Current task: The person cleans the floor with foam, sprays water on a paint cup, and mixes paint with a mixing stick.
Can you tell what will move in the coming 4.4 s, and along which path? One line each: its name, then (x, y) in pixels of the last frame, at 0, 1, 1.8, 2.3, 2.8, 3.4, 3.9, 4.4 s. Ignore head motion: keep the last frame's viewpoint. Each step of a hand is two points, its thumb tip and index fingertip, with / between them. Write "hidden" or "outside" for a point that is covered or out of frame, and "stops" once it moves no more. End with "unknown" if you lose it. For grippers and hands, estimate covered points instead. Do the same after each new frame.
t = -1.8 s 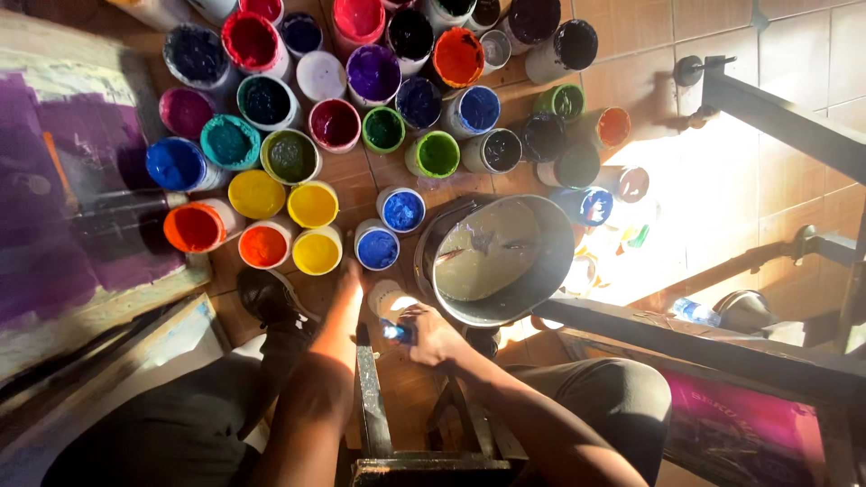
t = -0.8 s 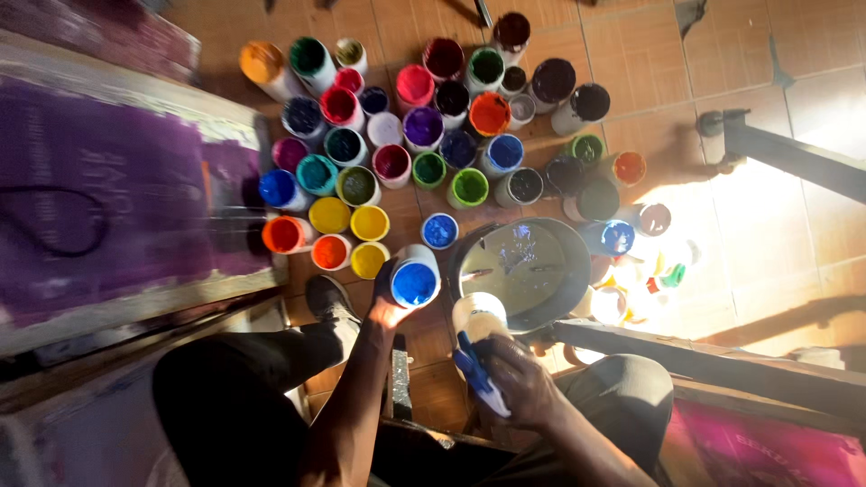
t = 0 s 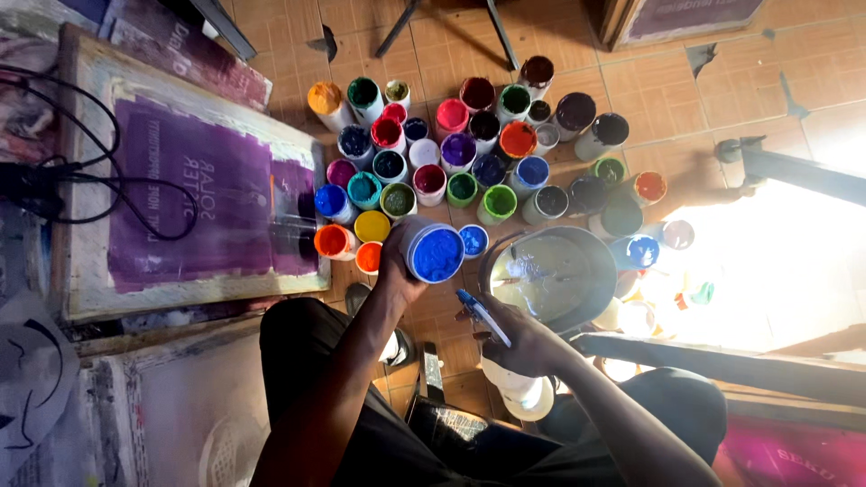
white cup of blue paint: (433, 250) (453, 242) stops
white spray bottle with blue nozzle: (511, 365) (523, 330) (529, 338) (529, 340) (522, 326) (525, 317) (522, 324) (515, 319)
left hand: (408, 224)/(419, 230) (429, 208)/(441, 220) (426, 208)/(430, 219) (429, 207)/(429, 220) (428, 210)/(425, 226) (429, 205)/(437, 223) stops
right hand: (478, 347)/(471, 291) (493, 296)/(492, 284) (494, 301)/(493, 289) (485, 293)/(487, 294) (489, 295)/(490, 292) (491, 287)/(495, 286) (486, 289)/(489, 288) (479, 286)/(489, 289)

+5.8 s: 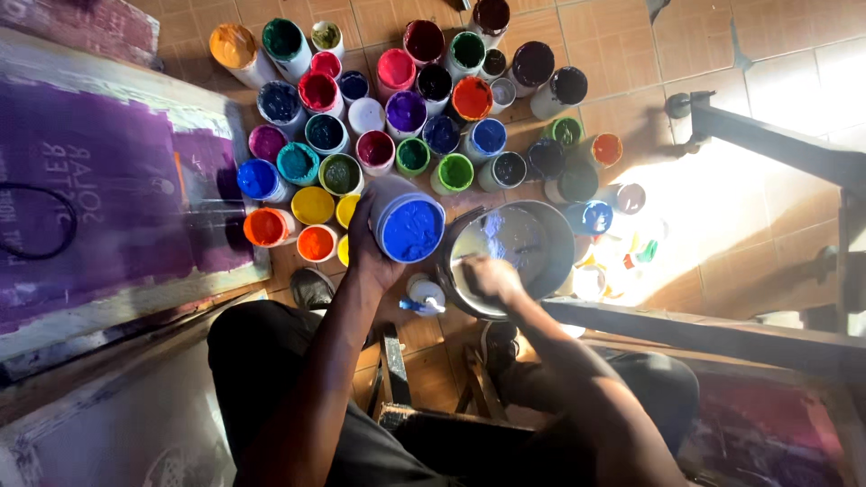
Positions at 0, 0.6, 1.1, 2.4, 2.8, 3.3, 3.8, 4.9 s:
white cup of blue paint: (407, 223) (432, 230) (447, 227) (495, 252) (494, 258) (496, 245) stops
long mixing stick: hidden (496, 257) (544, 266) (571, 279) (574, 279) (571, 276) (548, 305) (532, 296)
left hand: (376, 187)/(397, 196) (401, 194)/(416, 201) (406, 200)/(415, 208) (457, 223)/(468, 240) (464, 221)/(477, 240) (460, 218)/(471, 234) stops
right hand: (489, 263)/(489, 261) (530, 258)/(529, 262) (586, 293)/(586, 285) (653, 355)/(656, 321) (644, 337)/(624, 321) (664, 349)/(616, 306) (626, 346)/(605, 340) (585, 324)/(578, 312)

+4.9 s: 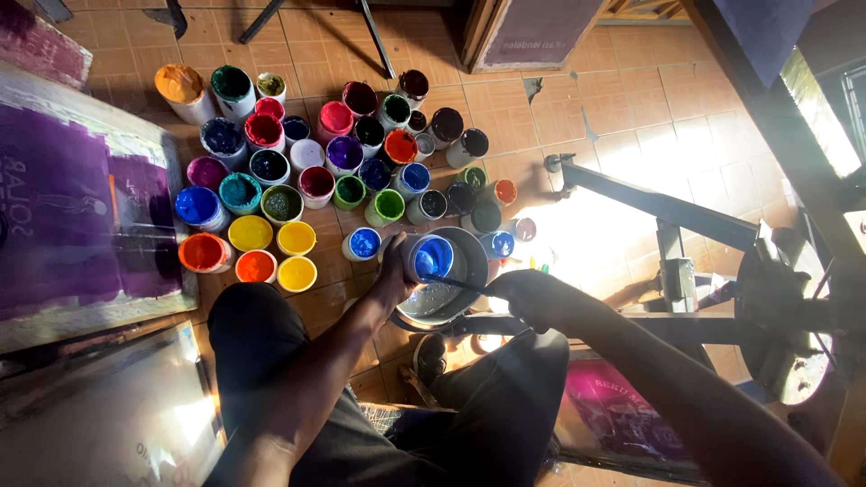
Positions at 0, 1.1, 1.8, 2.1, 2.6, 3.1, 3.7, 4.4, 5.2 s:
long mixing stick: (463, 284) (459, 286) (472, 271) (458, 281) (478, 274) (476, 271) (462, 272) (445, 263) (459, 287)
right hand: (503, 294)/(497, 289) (480, 310)/(477, 303) (508, 313)/(499, 289) (477, 299)/(484, 298) (532, 300)/(506, 283) (509, 313)/(493, 289) (476, 286)/(488, 288) (473, 296)/(475, 275) (484, 300)/(488, 308)

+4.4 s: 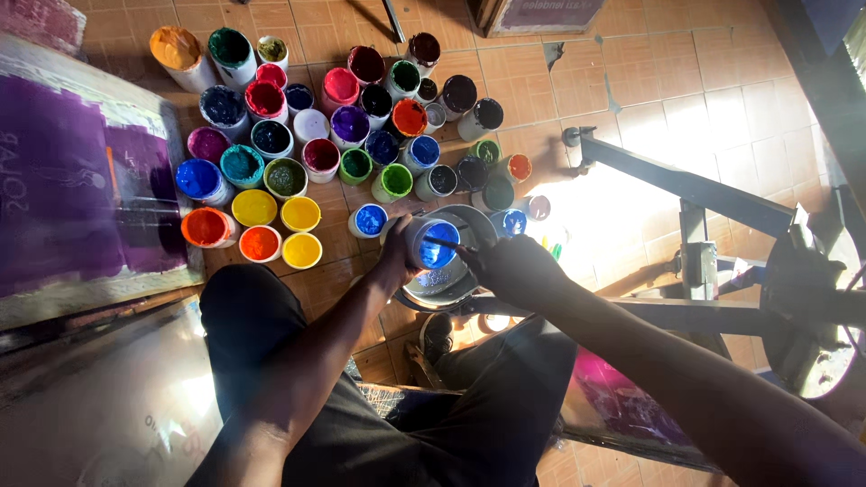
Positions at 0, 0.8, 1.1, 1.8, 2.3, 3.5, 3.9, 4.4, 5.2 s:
white cup of blue paint: (433, 243) (435, 243) (437, 241) (435, 242) (434, 239) (431, 232) (426, 229) (431, 232) (422, 219)
long mixing stick: (453, 246) (468, 269) (470, 259) (487, 256) (470, 264) (476, 252) (490, 266) (471, 257) (464, 272)
left hand: (407, 216)/(419, 230) (401, 218)/(408, 236) (404, 216)/(412, 234) (405, 219)/(415, 233) (399, 213)/(410, 229) (399, 204)/(410, 220) (397, 201)/(407, 214) (403, 200)/(413, 214) (392, 192)/(410, 203)
right hand: (482, 281)/(485, 260) (494, 284)/(498, 292) (505, 261)/(506, 267) (511, 302)/(504, 273) (478, 270)/(485, 275) (525, 285)/(506, 253) (561, 301)/(548, 286) (498, 301)/(498, 291) (497, 317)/(489, 301)

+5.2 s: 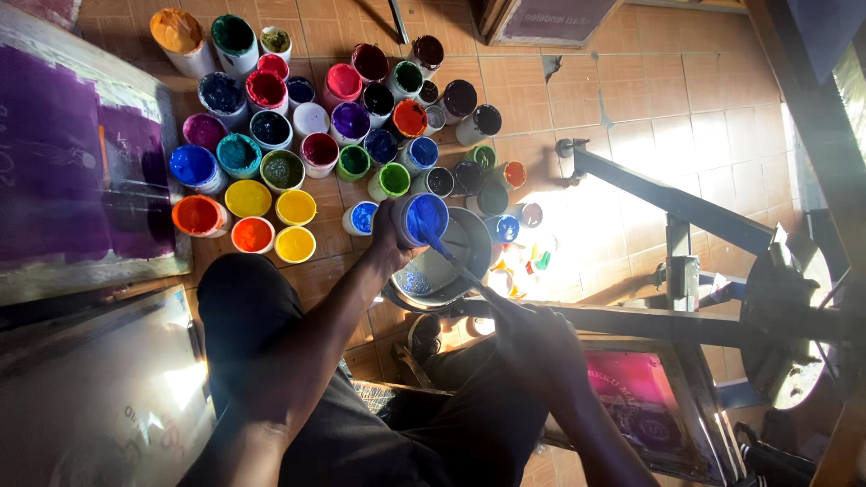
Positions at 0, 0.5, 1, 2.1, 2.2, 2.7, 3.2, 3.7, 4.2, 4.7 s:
long mixing stick: (467, 273) (481, 277) (482, 268) (472, 282) (476, 285) (490, 271) (479, 276) (491, 280) (501, 282) (492, 273)
left hand: (394, 191)/(411, 203) (393, 197)/(417, 203) (396, 199)/(421, 207) (395, 197)/(418, 202) (394, 198)/(418, 203) (399, 201)/(424, 208) (402, 198)/(431, 205) stops
right hand: (498, 318)/(490, 303) (555, 341)/(528, 324) (531, 322)/(519, 300) (522, 346)/(511, 324) (530, 351)/(520, 325) (548, 328)/(522, 294) (533, 338)/(502, 301) (562, 345)/(538, 313) (571, 349)/(557, 322) (542, 336)/(533, 310)

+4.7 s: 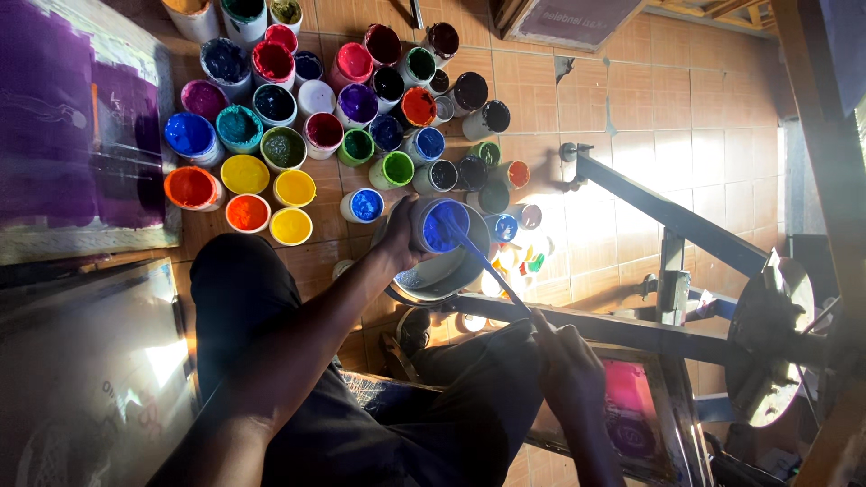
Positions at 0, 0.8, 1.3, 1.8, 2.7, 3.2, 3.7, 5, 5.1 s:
long mixing stick: (497, 275) (500, 289) (518, 291) (518, 276) (534, 280) (526, 277) (534, 275) (487, 239) (484, 234)
left hand: (413, 192)/(441, 203) (411, 187)/(439, 201) (415, 190)/(446, 204) (419, 193)/(446, 207) (424, 193)/(449, 207) (424, 192)/(444, 206) (428, 190)/(449, 203) (422, 181)/(457, 192) (422, 179)/(456, 192)
right hand: (541, 341)/(535, 315) (551, 377)/(547, 332) (583, 364)/(565, 333) (592, 336)/(570, 309) (618, 343)/(587, 320) (625, 338)/(577, 307) (595, 341)/(586, 322) (497, 300)/(495, 286) (494, 296)/(492, 280)

